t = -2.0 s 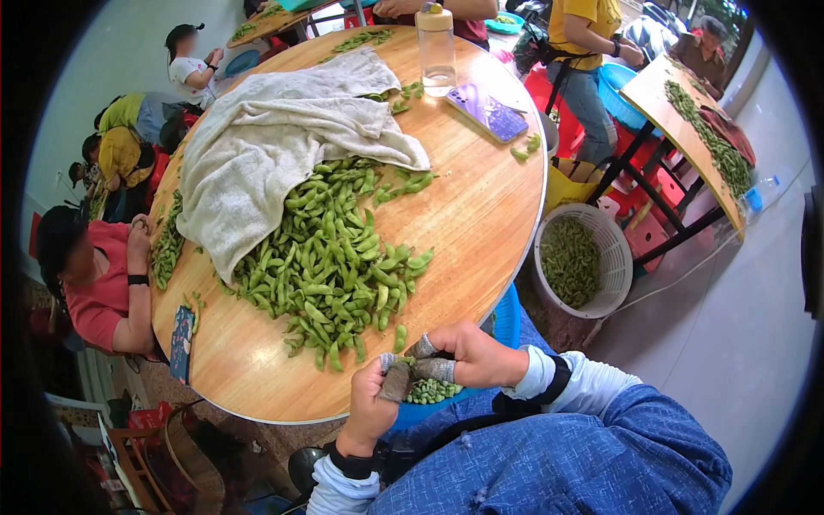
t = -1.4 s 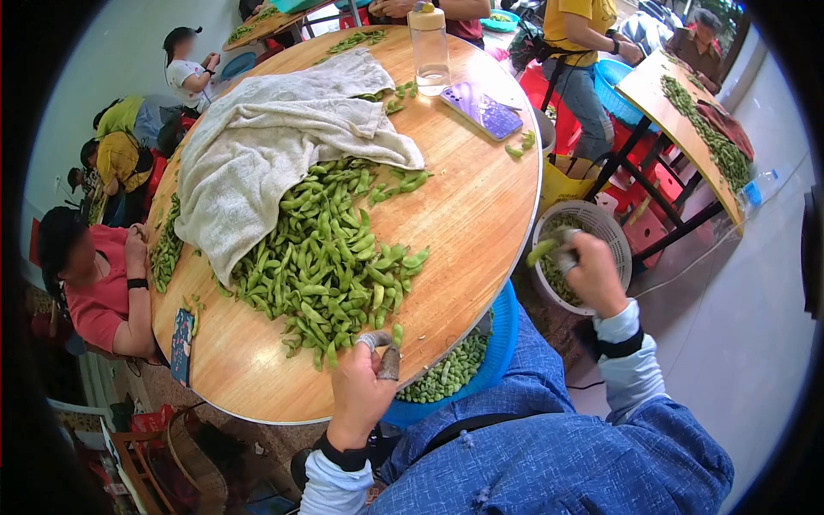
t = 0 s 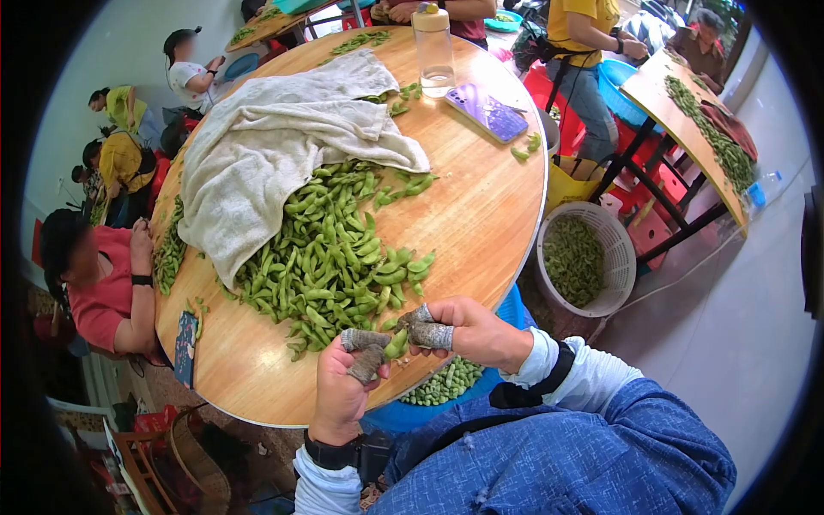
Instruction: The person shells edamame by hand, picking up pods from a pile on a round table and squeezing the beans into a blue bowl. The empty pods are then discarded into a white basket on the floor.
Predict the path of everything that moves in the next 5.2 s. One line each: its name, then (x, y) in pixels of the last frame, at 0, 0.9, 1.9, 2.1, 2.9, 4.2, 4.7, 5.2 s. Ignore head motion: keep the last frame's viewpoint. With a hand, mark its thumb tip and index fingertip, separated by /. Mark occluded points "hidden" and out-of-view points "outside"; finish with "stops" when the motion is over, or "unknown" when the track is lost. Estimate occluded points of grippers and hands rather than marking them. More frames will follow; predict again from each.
green edamame pod: (397, 344) (400, 349) (400, 356) (408, 348) (404, 345) (376, 341) (490, 245) hidden
left hand: (378, 347)/(381, 339) (376, 353)/(393, 362) (379, 348)/(414, 356) (408, 368)/(418, 361) (407, 365)/(411, 361) (383, 343)/(385, 335) (377, 335)/(382, 329) (390, 347)/(386, 343)
right hand: (413, 335)/(409, 343) (414, 345)/(402, 345) (419, 343)/(408, 348) (422, 337)/(411, 341) (418, 355)/(410, 354) (408, 347)/(399, 337) (506, 257)/(506, 242) (501, 299)/(494, 281)

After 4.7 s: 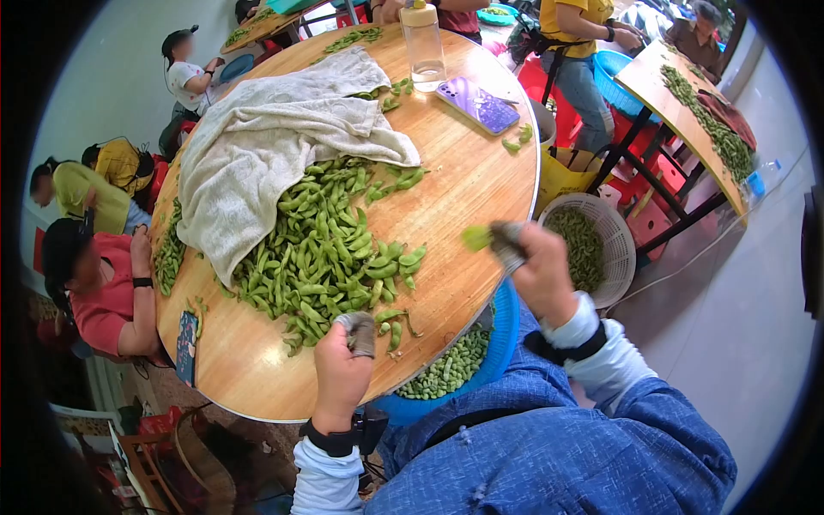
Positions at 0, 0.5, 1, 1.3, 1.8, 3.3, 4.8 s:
left hand: (368, 329)/(374, 322) (382, 340)/(379, 337) (424, 395)/(420, 382) (391, 341)/(382, 328) (423, 385)/(429, 370) (400, 360)/(394, 351) (393, 351)/(394, 345)
right hand: (494, 249)/(493, 233) (491, 291)/(483, 272) (432, 337)/(408, 328) (450, 321)/(436, 311) (442, 320)/(428, 308) (416, 341)/(408, 342) (406, 347)/(399, 346)

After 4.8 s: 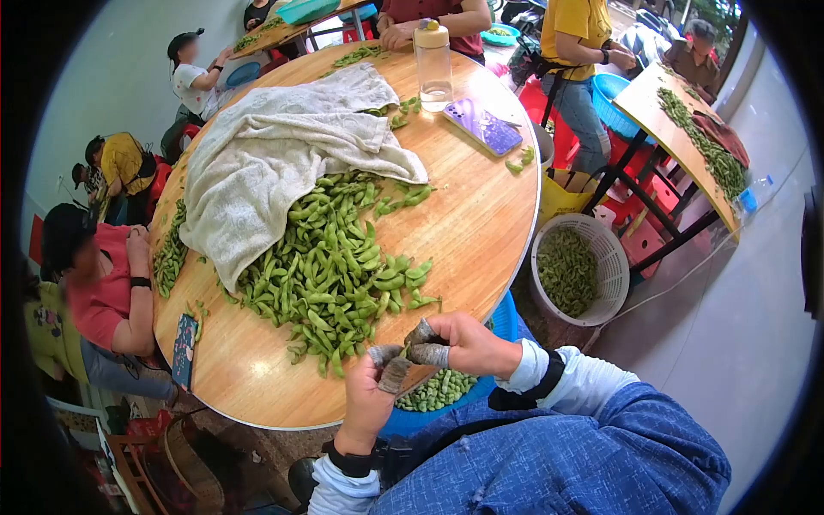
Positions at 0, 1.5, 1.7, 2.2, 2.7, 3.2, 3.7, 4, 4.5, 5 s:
green edamame pod with stem: (422, 301) (422, 301) (422, 301) (422, 301) (405, 316) (405, 342) (414, 344) (414, 346) (414, 338) (415, 345)
left hand: (403, 358)/(403, 353) (417, 358)/(411, 339) (413, 356)/(406, 344) (416, 328)/(411, 311) (410, 323)/(409, 323) (394, 347)/(392, 345) (402, 349)/(398, 348) (404, 349)/(399, 348) (419, 355)/(407, 345) (409, 364)/(410, 360)
right hand: (415, 354)/(408, 353) (431, 343)/(426, 349) (428, 355)/(422, 359) (572, 253)/(571, 243) (452, 343)/(441, 329) (424, 351)/(411, 345) (426, 358)/(417, 353) (426, 358)/(419, 359) (421, 345)/(416, 348) (424, 359)/(420, 361)

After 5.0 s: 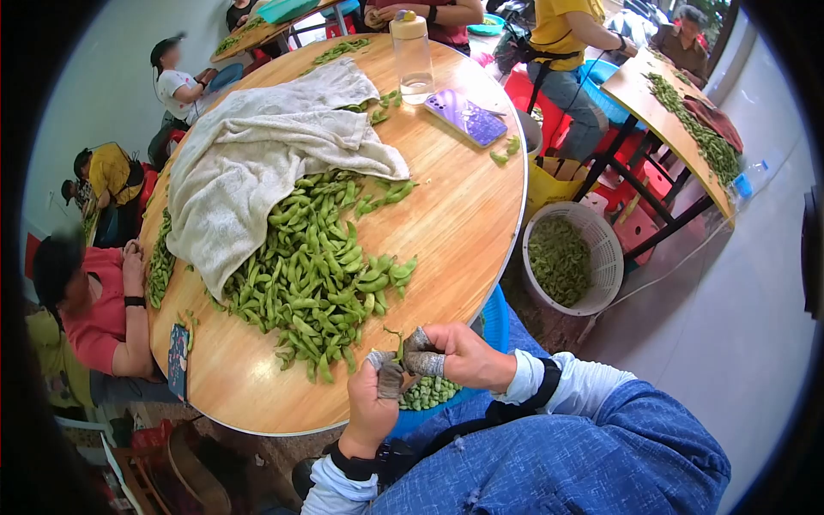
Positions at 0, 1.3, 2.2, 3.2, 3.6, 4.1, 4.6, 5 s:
green edamame pod: hidden hidden hidden (376, 344) (392, 350) (390, 354) (380, 357) (390, 363)
small bunch of edamame pods: (400, 272) (399, 274) (392, 312) stops
left hand: (395, 368)/(396, 363) (421, 391)/(421, 378) (351, 316)/(352, 300) (385, 365)/(379, 358) (385, 372)/(374, 363) (375, 379)/(372, 368) (362, 364)/(377, 363) (393, 370)/(392, 366)
right hand: (409, 364)/(405, 366) (418, 275)/(416, 267) (433, 327)/(426, 319) (396, 338)/(385, 339) (403, 349)/(400, 353) (398, 350)/(394, 354) (400, 350)/(389, 353) (404, 368)/(397, 364)

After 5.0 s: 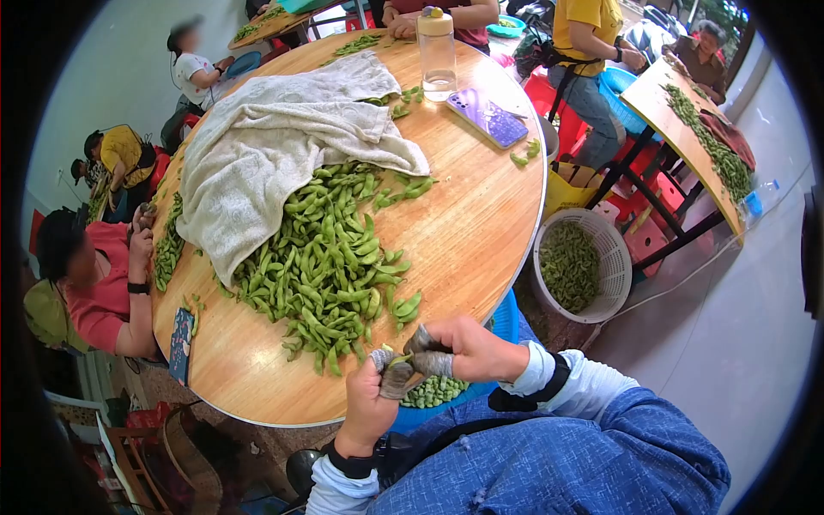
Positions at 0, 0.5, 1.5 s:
green edamame pod: (403, 359) (440, 324) (504, 256)
left hand: (406, 366)/(404, 362) (393, 372)/(406, 365) (381, 376)/(383, 362)
right hand: (417, 365)/(410, 361) (418, 378)/(411, 370) (528, 252)/(523, 248)

